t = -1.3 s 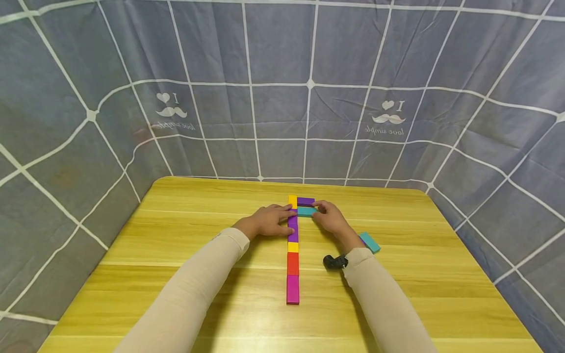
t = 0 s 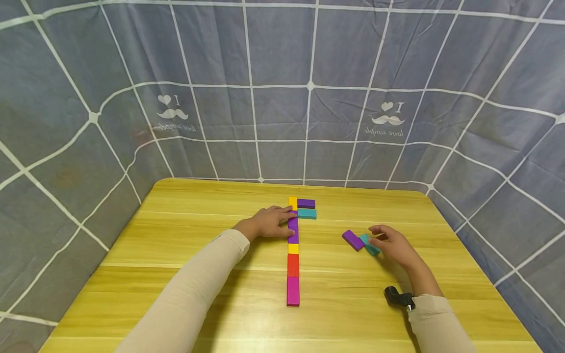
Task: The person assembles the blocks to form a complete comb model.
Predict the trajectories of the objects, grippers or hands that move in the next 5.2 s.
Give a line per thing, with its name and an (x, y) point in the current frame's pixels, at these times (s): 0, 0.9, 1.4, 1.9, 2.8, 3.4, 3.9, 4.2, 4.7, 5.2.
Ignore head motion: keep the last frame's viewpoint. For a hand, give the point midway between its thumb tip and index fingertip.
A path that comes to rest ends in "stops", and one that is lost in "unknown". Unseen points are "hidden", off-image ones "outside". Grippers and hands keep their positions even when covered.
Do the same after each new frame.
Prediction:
teal rectangular block: (370, 245) (371, 244) (371, 244) (371, 244) (356, 231) (332, 227) (318, 229) (314, 229) (311, 230) (309, 228)
right hand: (366, 235) (368, 244) (367, 244) (368, 244) (355, 232) (332, 227) (319, 228) (314, 229) stops

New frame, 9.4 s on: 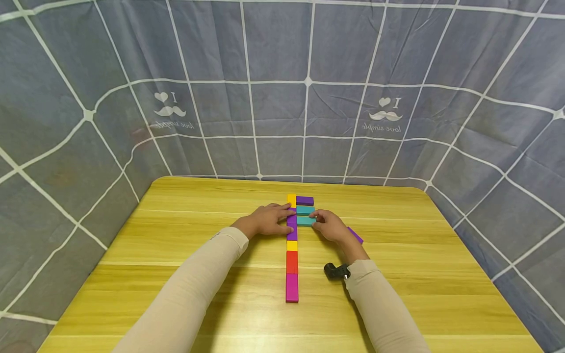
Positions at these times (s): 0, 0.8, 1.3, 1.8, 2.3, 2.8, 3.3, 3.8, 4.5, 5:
purple rectangular block: (356, 235) (356, 235) (356, 235) (352, 239) (352, 239) (351, 238) (349, 237) (349, 237) (328, 238) (311, 242)
right hand: (309, 221) (328, 216) (349, 226) (351, 235) (350, 238) (348, 238) (347, 238) (347, 237) (326, 236) (310, 239)

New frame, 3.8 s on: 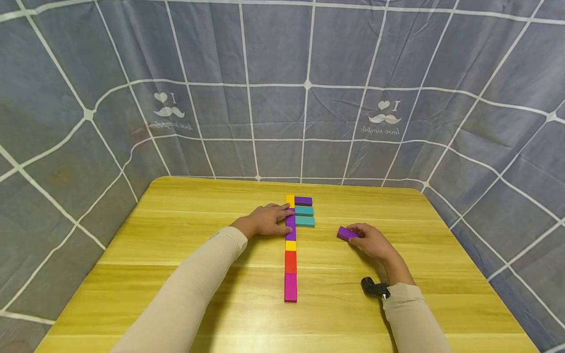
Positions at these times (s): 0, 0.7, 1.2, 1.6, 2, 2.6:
purple rectangular block: (348, 234) (327, 235) (311, 239) (309, 238) stops
right hand: (346, 235) (325, 234) (309, 238) stops

